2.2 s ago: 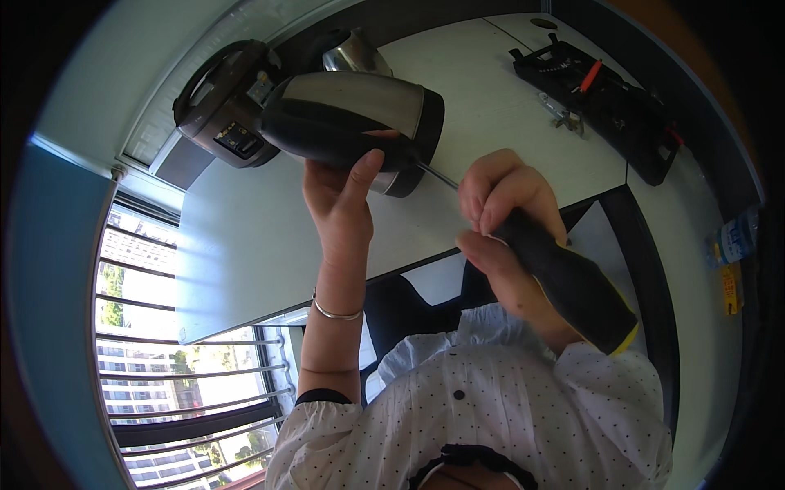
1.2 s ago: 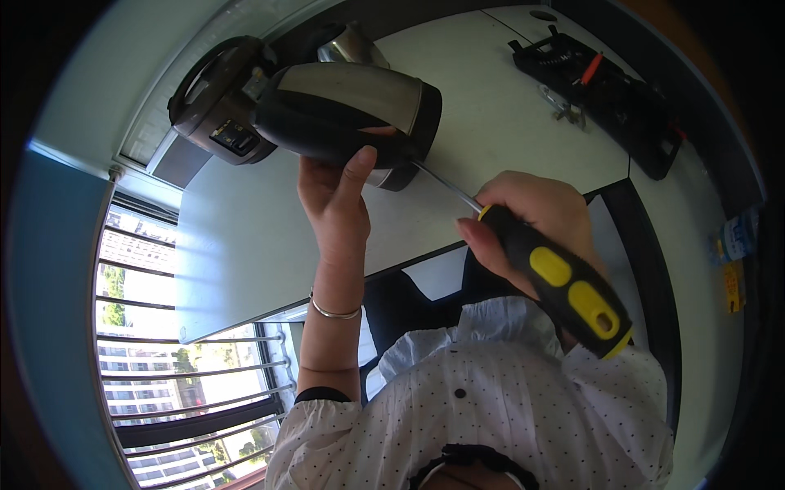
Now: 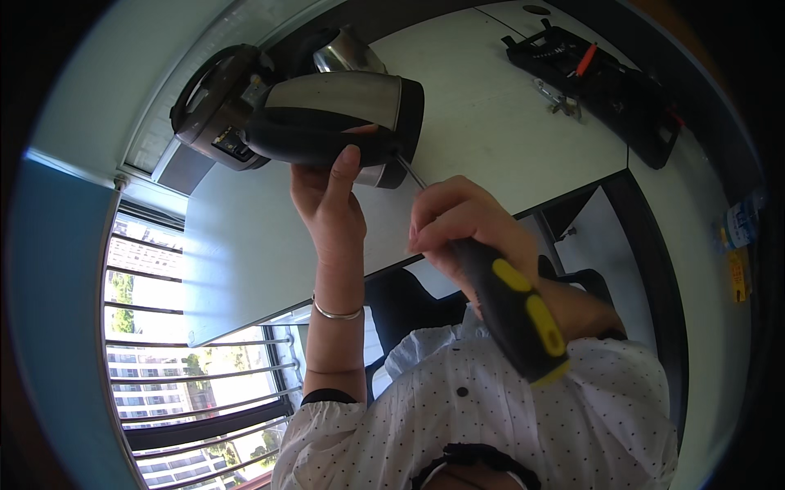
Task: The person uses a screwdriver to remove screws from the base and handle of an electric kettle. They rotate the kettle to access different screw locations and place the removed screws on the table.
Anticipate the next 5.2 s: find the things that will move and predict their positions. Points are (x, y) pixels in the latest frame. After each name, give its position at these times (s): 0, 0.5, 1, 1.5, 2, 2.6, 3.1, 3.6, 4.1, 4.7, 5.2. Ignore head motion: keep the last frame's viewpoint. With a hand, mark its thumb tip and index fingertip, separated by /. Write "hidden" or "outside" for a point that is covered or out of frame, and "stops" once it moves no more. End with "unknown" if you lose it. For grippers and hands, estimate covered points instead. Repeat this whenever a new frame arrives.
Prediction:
steel electric kettle with black handle: (337, 124) (348, 121) (342, 118) (341, 119) (336, 118) (337, 119) (341, 119) (339, 120) (345, 120) (313, 155) (295, 157)
black and yellow screwdriver: (483, 269) (468, 296) (459, 279) (484, 271) (491, 278) (479, 255) (490, 242) (508, 205) (524, 163) (503, 143) (459, 93)
left hand: (346, 147)/(327, 124) (362, 151)/(349, 126) (350, 147)/(336, 124) (347, 146)/(333, 125) (338, 137)/(325, 115) (333, 135)/(323, 116) (345, 139)/(328, 116) (349, 141)/(334, 119) (373, 145)/(348, 122) (399, 171)/(337, 126) (323, 157)/(310, 134)
right hand: (420, 263)/(417, 247) (390, 293)/(428, 271) (412, 250)/(425, 219) (446, 257)/(433, 219) (444, 269)/(452, 234) (423, 244)/(448, 213) (420, 240)/(451, 194) (448, 220)/(441, 176) (442, 169)/(447, 160) (424, 136)/(440, 140) (376, 130)/(386, 114)

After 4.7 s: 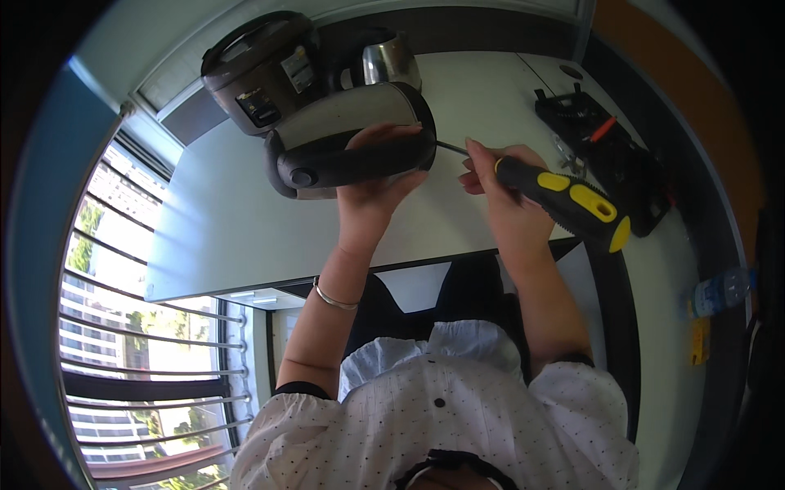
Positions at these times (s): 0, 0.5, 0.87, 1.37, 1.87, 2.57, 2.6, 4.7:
steel electric kettle with black handle: (353, 137) (335, 133) (337, 135) (334, 140) (307, 169) (294, 179) (296, 178) (319, 161)
black and yellow screwdriver: (530, 181) (514, 129) (461, 70) (374, 58) (413, 124) (419, 173) (418, 173) (397, 296)
left hand: (426, 178)/(385, 119) (365, 142)/(356, 117) (312, 101)/(331, 94) (275, 105)/(301, 106) (271, 153)/(293, 144) (323, 190)/(301, 157) (328, 190)/(306, 158) (351, 202)/(339, 171)
right hand: (466, 154)/(476, 163) (429, 134)/(442, 124) (380, 103)/(396, 100) (310, 113)/(326, 109) (339, 149)/(345, 141) (344, 173)/(347, 159) (343, 172)/(344, 156) (365, 331)/(385, 303)

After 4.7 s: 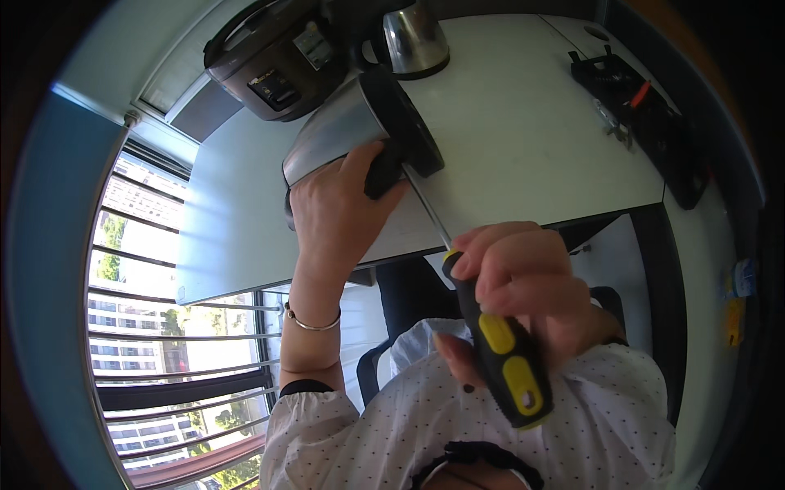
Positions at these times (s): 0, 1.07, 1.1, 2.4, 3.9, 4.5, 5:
black and yellow screwdriver: (477, 296) (510, 293) (514, 294) (497, 287) (475, 309) (464, 313) (506, 290)
left hand: (395, 182)/(378, 148) (406, 173)/(393, 138) (408, 173)/(394, 138) (411, 170)/(401, 133) (410, 166)/(401, 130) stops
right hand: (438, 336)/(472, 311) (470, 323)/(482, 310) (469, 319)/(487, 300) (467, 294)/(480, 282) (453, 316)/(448, 319) (449, 322)/(441, 319) (460, 290)/(480, 297)

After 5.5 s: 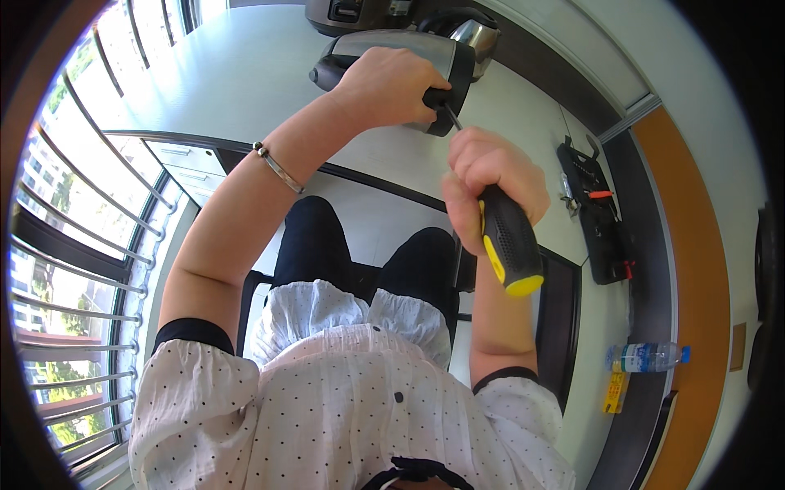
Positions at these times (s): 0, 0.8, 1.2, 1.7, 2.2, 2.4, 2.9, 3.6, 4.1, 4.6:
black and yellow screwdriver: (493, 203) (460, 202) (504, 194) (496, 198) (509, 183) (492, 203) (513, 187) (506, 201) (516, 215) (508, 214)
right hand: (430, 179)/(471, 188) (422, 183)/(442, 164) (459, 166)/(496, 155) (461, 187)/(472, 153) (467, 171)/(493, 151) (467, 195)/(470, 171) (463, 180)/(490, 151) (486, 210)/(482, 176) (484, 217)/(496, 195) (468, 210)/(491, 187)

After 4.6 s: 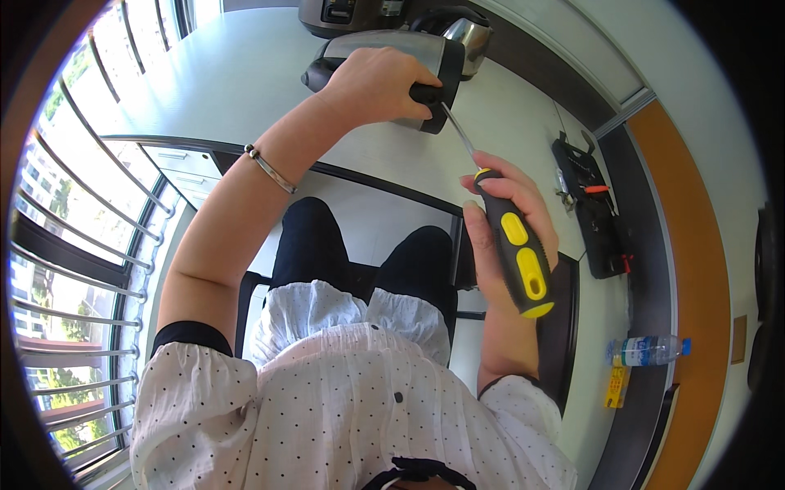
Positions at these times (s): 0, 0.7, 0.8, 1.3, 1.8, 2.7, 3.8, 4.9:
black and yellow screwdriver: (500, 208) (461, 198) (469, 194) (433, 219) (472, 200) (471, 182) (495, 225) (493, 192)
right hand: (460, 205)/(483, 181) (432, 187)/(448, 171) (425, 184)/(448, 171) (390, 187)/(426, 200) (423, 180)/(450, 188) (426, 159)/(449, 146) (425, 217)/(469, 199) (426, 151)/(462, 146)

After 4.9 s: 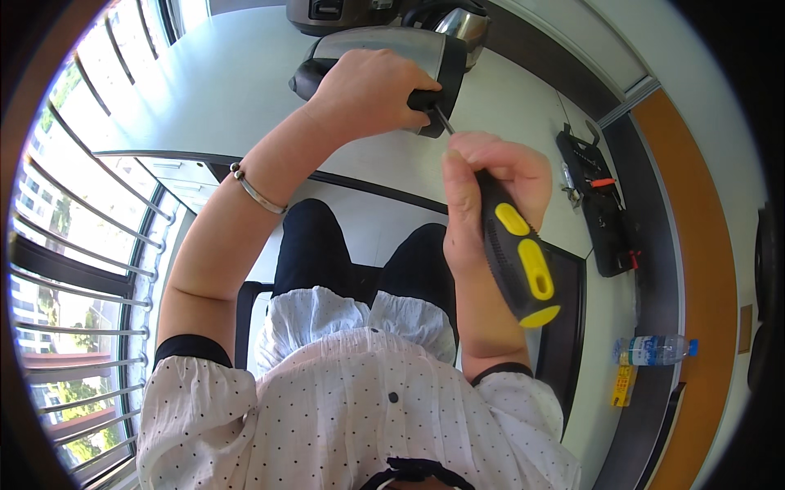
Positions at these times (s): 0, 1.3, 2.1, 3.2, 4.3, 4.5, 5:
black and yellow screwdriver: (497, 208) (461, 216) (462, 212) (479, 208) (543, 242) (537, 235) (544, 245)
left hand: (420, 115)/(429, 87) (418, 119)/(431, 92) (427, 112)/(434, 85) (420, 115)/(429, 90) (408, 107)/(421, 79) (402, 94)/(406, 66) (417, 100)/(414, 76)
right hand: (423, 164)/(462, 158) (413, 211)/(419, 201) (413, 182)/(424, 168) (427, 179)/(430, 157) (535, 201)/(539, 201) (525, 189)/(531, 187) (535, 203)/(546, 201)

